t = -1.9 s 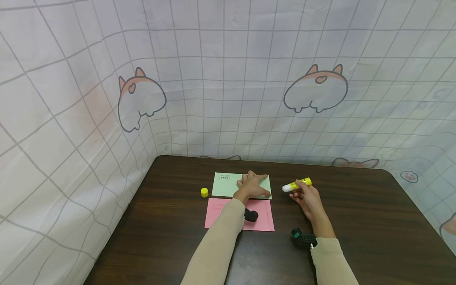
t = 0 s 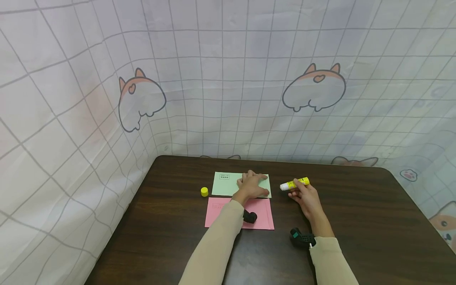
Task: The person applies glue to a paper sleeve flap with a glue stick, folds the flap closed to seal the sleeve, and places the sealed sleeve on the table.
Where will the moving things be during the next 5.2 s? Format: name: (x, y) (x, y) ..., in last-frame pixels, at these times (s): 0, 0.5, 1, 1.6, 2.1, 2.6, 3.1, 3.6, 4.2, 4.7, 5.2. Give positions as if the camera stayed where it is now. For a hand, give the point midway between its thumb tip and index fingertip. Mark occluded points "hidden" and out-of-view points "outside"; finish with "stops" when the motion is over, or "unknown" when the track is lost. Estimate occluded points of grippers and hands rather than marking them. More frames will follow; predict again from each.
yellow glue stick: (294, 184) (291, 184) (287, 186) (281, 186) (273, 186) (265, 187) (257, 187) (254, 185) stops
left hand: (266, 184) (264, 184) (254, 186) (249, 191) (253, 190) (254, 186) (252, 182) (246, 179) stops
right hand: (291, 179) (287, 182) (285, 184) (279, 183) (272, 183) (264, 186) stops

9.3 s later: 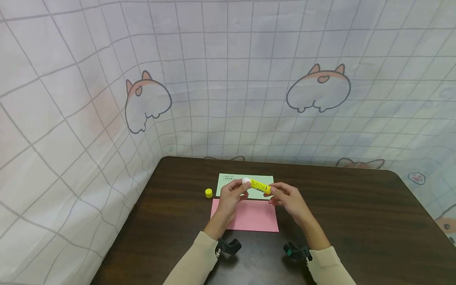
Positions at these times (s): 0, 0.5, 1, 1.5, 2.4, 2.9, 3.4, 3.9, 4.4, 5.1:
yellow glue stick: (257, 186) (257, 187) (258, 185) (256, 179) (254, 175) (254, 177) (255, 181) (256, 181) (255, 182) (253, 178)
left hand: (248, 181) (248, 182) (248, 180) (246, 174) (245, 170) (245, 173) (246, 176) (246, 177) (244, 177) (244, 173)
right hand: (267, 186) (266, 189) (267, 187) (264, 178) (261, 177) (262, 179) (263, 182) (263, 184) (262, 183) (261, 180)

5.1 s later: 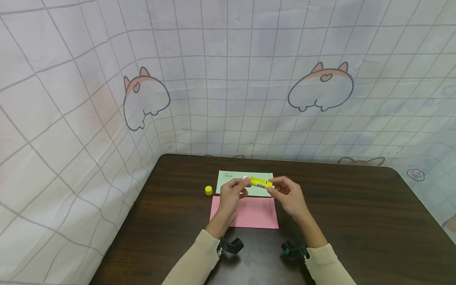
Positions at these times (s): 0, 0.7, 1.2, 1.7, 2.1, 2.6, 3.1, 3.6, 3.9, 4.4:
left hand: (248, 178) (248, 178) (251, 178) (248, 180) (234, 184) (216, 185) (211, 187) stops

